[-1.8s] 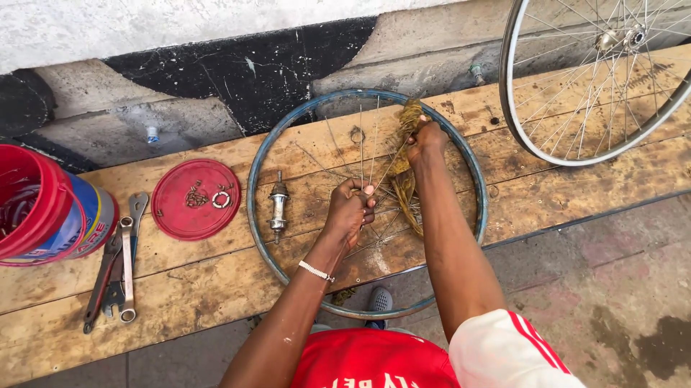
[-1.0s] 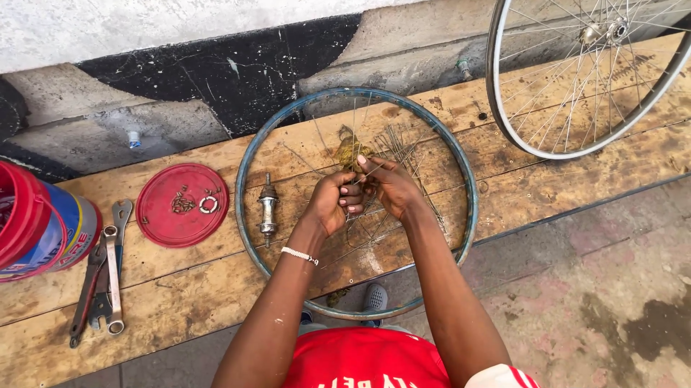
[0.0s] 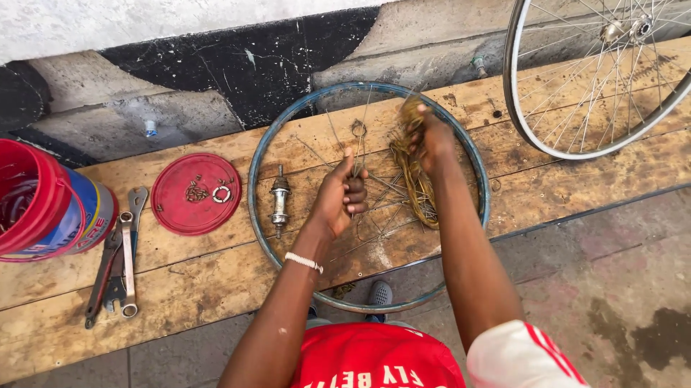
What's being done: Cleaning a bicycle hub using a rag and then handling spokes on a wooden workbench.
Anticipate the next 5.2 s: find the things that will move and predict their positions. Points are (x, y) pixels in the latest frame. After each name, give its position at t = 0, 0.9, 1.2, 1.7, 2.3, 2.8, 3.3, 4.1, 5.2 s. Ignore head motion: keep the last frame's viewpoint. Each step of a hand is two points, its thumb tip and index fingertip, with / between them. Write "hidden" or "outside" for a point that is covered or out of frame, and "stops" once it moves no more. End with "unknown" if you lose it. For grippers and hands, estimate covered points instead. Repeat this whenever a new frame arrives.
dirty yellow-brown rag: (411, 156) (362, 169) (383, 191) (384, 199) (416, 214) stops
bunch of thin metal spokes: (352, 156) (354, 130) (334, 130) (359, 134) (380, 157) (368, 162) (363, 163) (377, 137) (369, 143)
left hand: (352, 153)/(367, 175) (355, 117)/(360, 116) (325, 105)/(338, 105) (361, 123)/(376, 127) (393, 164)/(392, 166) (382, 173)/(382, 173) (371, 177)/(375, 180) (396, 138)/(395, 136) (388, 128)/(392, 144)
right hand: (422, 108)/(415, 121) (368, 157)/(364, 174) (405, 167)/(389, 183) (410, 155)/(394, 167) (443, 174)/(451, 171) (395, 174)/(406, 178) (406, 161)/(404, 173) (397, 167)/(395, 166) (415, 138)/(409, 145)

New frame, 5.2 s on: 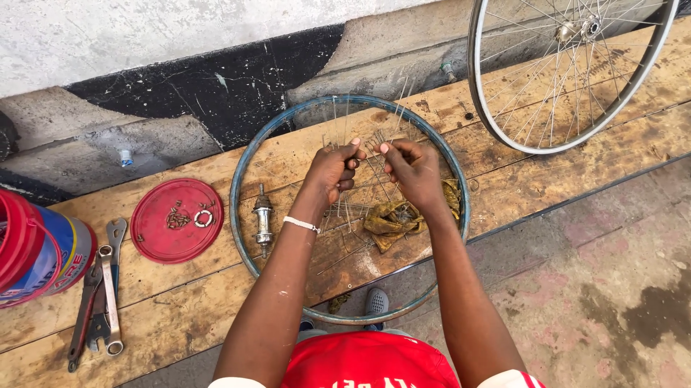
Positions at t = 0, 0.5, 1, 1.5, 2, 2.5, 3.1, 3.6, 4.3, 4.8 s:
dirty yellow-brown rag: (394, 220) (394, 220) (426, 208) (389, 192) (382, 165) (391, 152) (363, 172) (397, 136) (369, 153) (363, 169)
bunch of thin metal spokes: (341, 156) (344, 181) (341, 190) (344, 183) (346, 196) (334, 186) (336, 165) (332, 189) (344, 175) (330, 158)
left hand: (359, 141)/(364, 155) (365, 166)/(375, 170) (349, 185)/(357, 174) (364, 184)/(362, 179) (372, 201)/(367, 198) (350, 194)/(347, 191) (343, 171)/(349, 173) (342, 184)/(343, 184) (360, 171)/(361, 170) (348, 153)/(350, 151)
right hand: (384, 149)/(380, 156) (379, 161)/(365, 148) (389, 225)/(389, 214) (398, 180)/(401, 162) (391, 141)/(388, 147) (415, 134)/(401, 142) (358, 161)/(359, 163) (416, 120)/(411, 125) (370, 128)/(365, 135) (349, 165)/(348, 168)

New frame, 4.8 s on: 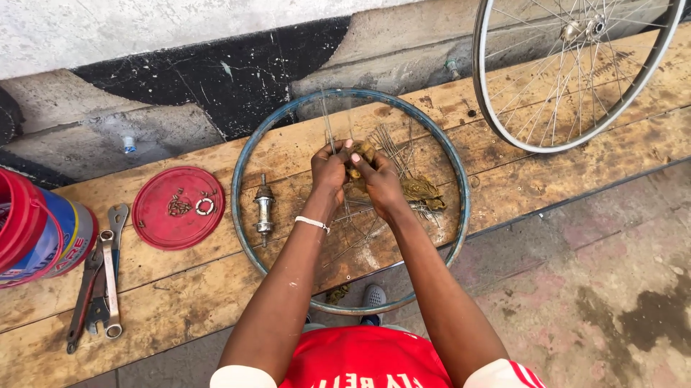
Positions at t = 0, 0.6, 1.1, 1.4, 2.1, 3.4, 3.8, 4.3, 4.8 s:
dirty yellow-brown rag: (365, 158) (401, 181) (395, 181) (403, 179) (395, 176) (405, 174) (410, 156) (433, 146) (432, 145)
bunch of thin metal spokes: (333, 149) (322, 145) (324, 143) (310, 145) (311, 148) (340, 152) (337, 147) (346, 162) (364, 165)
left hand: (350, 144)/(352, 142) (331, 137)/(341, 132) (324, 136)/(341, 128) (299, 133)/(321, 134) (292, 131)/(316, 147) (352, 149)/(356, 164) (354, 140)/(361, 149) (362, 167)/(362, 167) (376, 174)/(375, 169)
right hand: (351, 155)/(350, 158) (405, 159)/(394, 163) (371, 168)/(369, 182) (382, 160)/(375, 168) (398, 161)/(385, 161) (399, 166)/(411, 168) (393, 148)/(402, 149) (431, 123)/(437, 118) (433, 111)/(441, 106)

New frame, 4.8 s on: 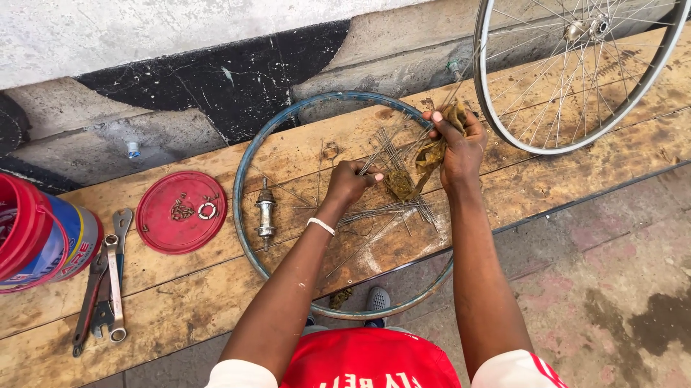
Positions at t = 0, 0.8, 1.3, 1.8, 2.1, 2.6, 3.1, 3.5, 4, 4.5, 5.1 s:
dirty yellow-brown rag: (432, 149) (419, 161) (390, 172) (388, 181) (394, 167) (367, 175) (383, 158) (401, 149) (373, 152) (380, 140) (372, 140)
bunch of thin metal spokes: (365, 168) (361, 158) (348, 150) (347, 163) (345, 167) (343, 168) (360, 176) (355, 178) (339, 157) (358, 151) (338, 150)
left hand: (377, 178)/(376, 172) (371, 144)/(375, 168) (354, 124)/(380, 150) (365, 159)/(376, 170) (363, 177)/(368, 180) (358, 188)/(355, 188) (376, 192)/(373, 195) (367, 198)/(364, 197) (354, 167)/(353, 170) (369, 167)/(370, 168) (349, 150)/(351, 154)
right hand: (433, 115)/(441, 109) (412, 134)/(416, 123) (387, 171)/(380, 151) (395, 155)/(374, 149) (400, 156)/(404, 133) (379, 167)/(370, 171) (389, 151)/(395, 152) (408, 127)/(416, 132) (385, 140)/(376, 146) (393, 130)/(392, 136) (383, 123)/(368, 129)

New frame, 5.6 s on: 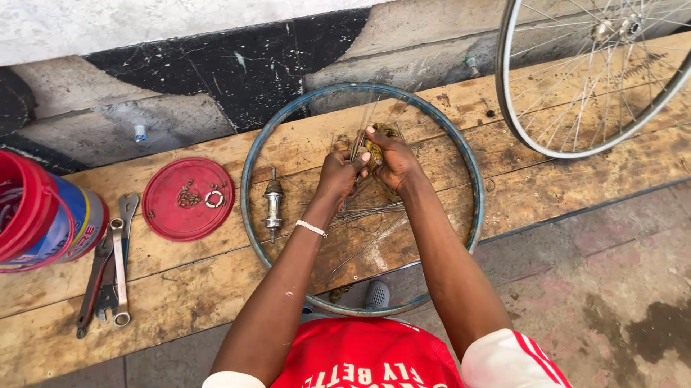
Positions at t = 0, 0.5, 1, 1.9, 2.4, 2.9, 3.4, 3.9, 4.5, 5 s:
dirty yellow-brown rag: (374, 149) (362, 144) (356, 136) (348, 148) (352, 168) (357, 165) (375, 162) (389, 161) (356, 168) (410, 180)
bunch of thin metal spokes: (355, 151) (334, 147) (334, 155) (324, 164) (307, 149) (304, 137) (292, 136) (300, 141) (303, 138) (286, 141)
left hand: (367, 156)/(368, 157) (348, 152)/(348, 150) (348, 162)/(344, 160) (343, 167)/(338, 164) (322, 151)/(325, 151) (323, 136)/(327, 133) (311, 135)/(317, 128) (317, 140)/(325, 134) (316, 143)/(325, 138) (292, 137)/(302, 136)
right hand: (367, 129)/(361, 138) (369, 123)/(352, 132) (373, 108)/(363, 118) (341, 139)/(338, 155) (337, 155)/(344, 165) (349, 172)/(353, 176) (384, 132)/(368, 151) (395, 130)/(383, 149) (343, 171)/(346, 185) (428, 147)/(434, 155)

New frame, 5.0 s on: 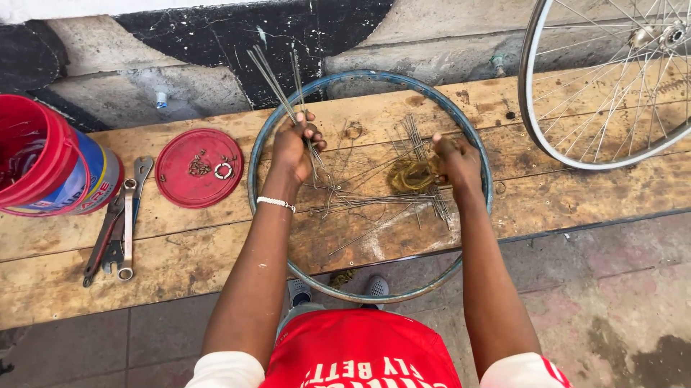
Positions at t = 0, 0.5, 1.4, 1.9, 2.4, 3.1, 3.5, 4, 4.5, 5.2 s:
dirty yellow-brown rag: (416, 174) (407, 177) (410, 172) (416, 148) (393, 161) (378, 161) (390, 152) (410, 144) (365, 152) (371, 160)
bunch of thin metal spokes: (296, 121) (315, 136) (321, 142) (345, 147) (353, 148) (344, 144) (351, 155) (329, 158) (340, 157) (340, 159)
left hand: (302, 117)/(312, 118) (323, 132)/(332, 134) (334, 140)/(340, 141) (358, 144)/(362, 157) (371, 158)/(374, 156) (358, 162)/(355, 158) (361, 178)/(356, 173) (345, 170)/(345, 167) (355, 170)/(356, 168) (357, 162)/(359, 163)
right hand: (438, 142)/(443, 150) (420, 164)/(425, 165) (421, 152)/(424, 152) (412, 119)/(404, 113) (399, 143)/(374, 142) (368, 158)/(368, 147) (396, 132)/(407, 137) (435, 114)/(429, 112) (347, 150)/(349, 146) (348, 145)/(356, 140)

